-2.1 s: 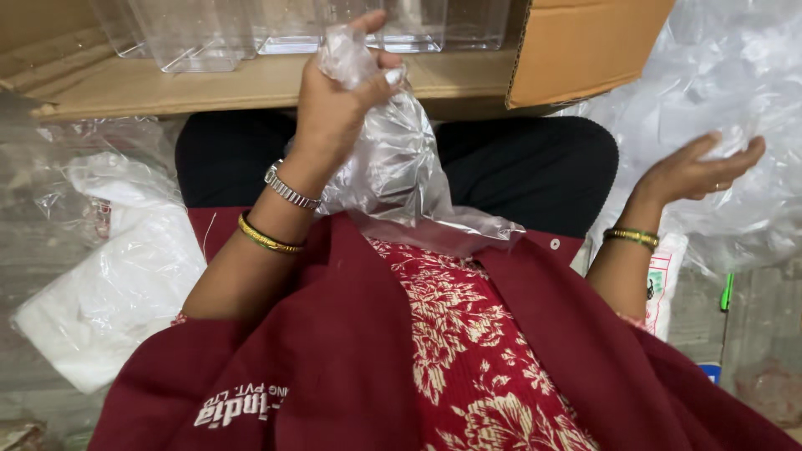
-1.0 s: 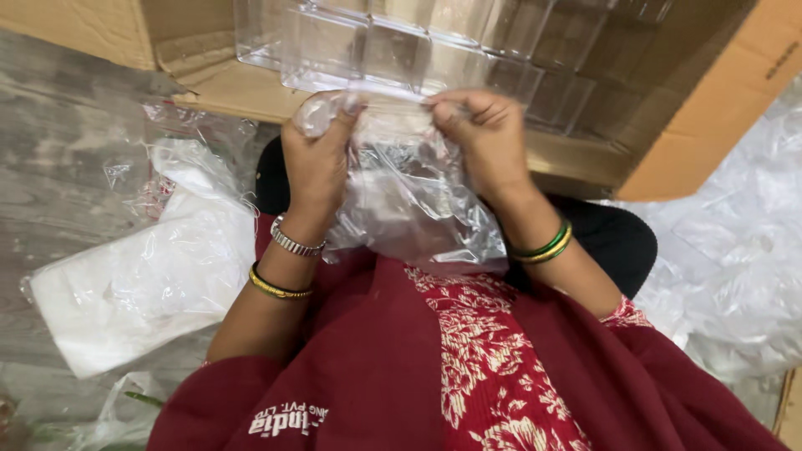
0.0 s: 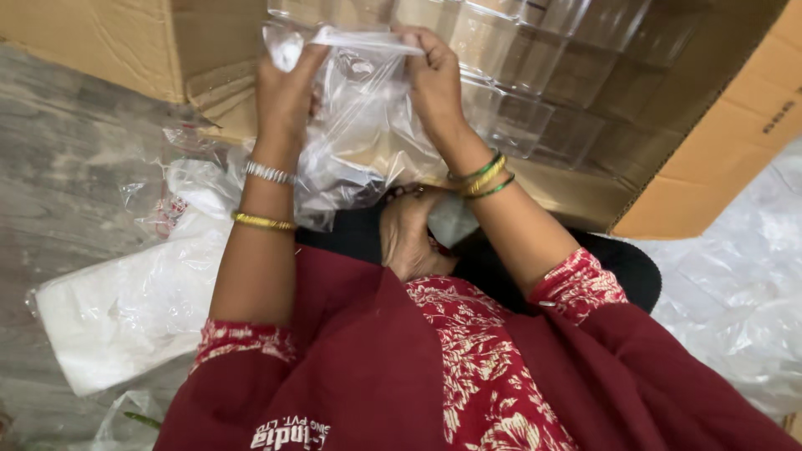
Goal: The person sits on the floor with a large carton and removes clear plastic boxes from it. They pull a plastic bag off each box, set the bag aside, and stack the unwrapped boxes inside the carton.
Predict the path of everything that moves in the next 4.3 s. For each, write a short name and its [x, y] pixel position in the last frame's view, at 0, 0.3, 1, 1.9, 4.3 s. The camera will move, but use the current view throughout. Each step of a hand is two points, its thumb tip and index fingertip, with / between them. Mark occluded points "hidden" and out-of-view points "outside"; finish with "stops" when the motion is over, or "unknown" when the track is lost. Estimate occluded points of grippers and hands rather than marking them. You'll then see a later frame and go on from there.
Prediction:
crumpled bunch of clear plastic bags: [313, 138] [321, 220] [362, 217] [365, 206] hidden
clear plastic bag: [366, 119] [455, 183] [647, 264] hidden hidden
large cardboard carton: [464, 94] [464, 94] [464, 94] [450, 37] [495, 7]
left hand: [323, 44]/[293, 36] [413, 155]/[422, 159] [473, 183]/[487, 155] [402, 138]/[409, 113] unknown
right hand: [405, 47]/[389, 30] [468, 143]/[456, 119] [692, 278]/[698, 270] [558, 194]/[656, 132] [599, 127]/[609, 89]

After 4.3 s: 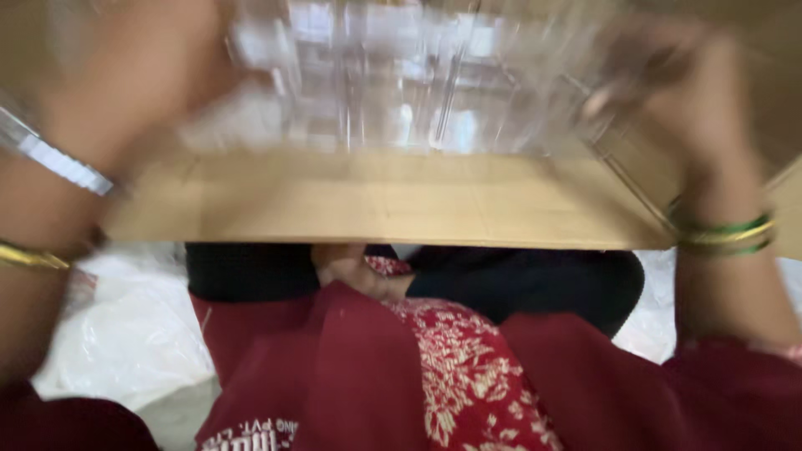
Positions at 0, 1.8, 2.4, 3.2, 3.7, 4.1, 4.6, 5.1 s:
crumpled bunch of clear plastic bags: hidden [315, 25] [340, 180] outside [331, 299] [352, 303] [335, 321] [338, 327]
clear plastic box: hidden hidden hidden outside [338, 241] [338, 239] [327, 277] [337, 281]
clear plastic box lid: hidden hidden hidden [688, 107] [395, 249] [401, 233] [370, 280] [373, 279]

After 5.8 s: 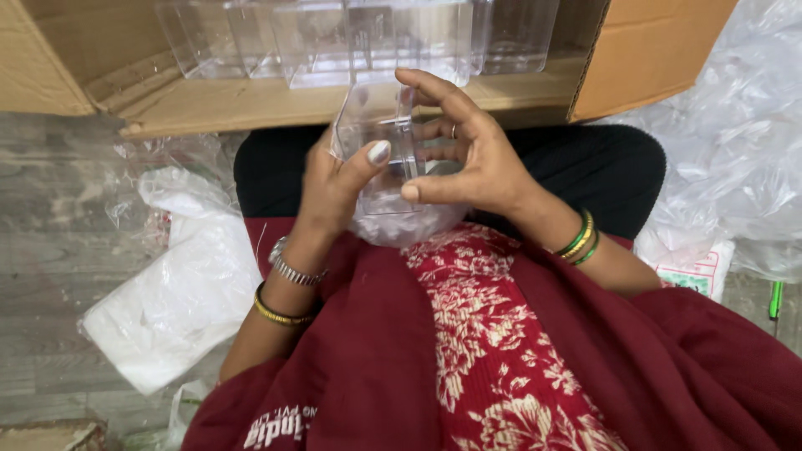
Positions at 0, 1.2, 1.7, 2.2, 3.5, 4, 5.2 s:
crumpled bunch of clear plastic bags: [399, 219] [319, 199] [331, 186] [318, 166] [421, 135] [417, 160] [447, 115]
left hand: [378, 148]/[367, 97] [309, 89]/[281, 91] [282, 65]/[262, 53] [239, 53]/[230, 21] [418, 107]/[406, 96] [381, 90]/[392, 106] [400, 36]/[419, 38]

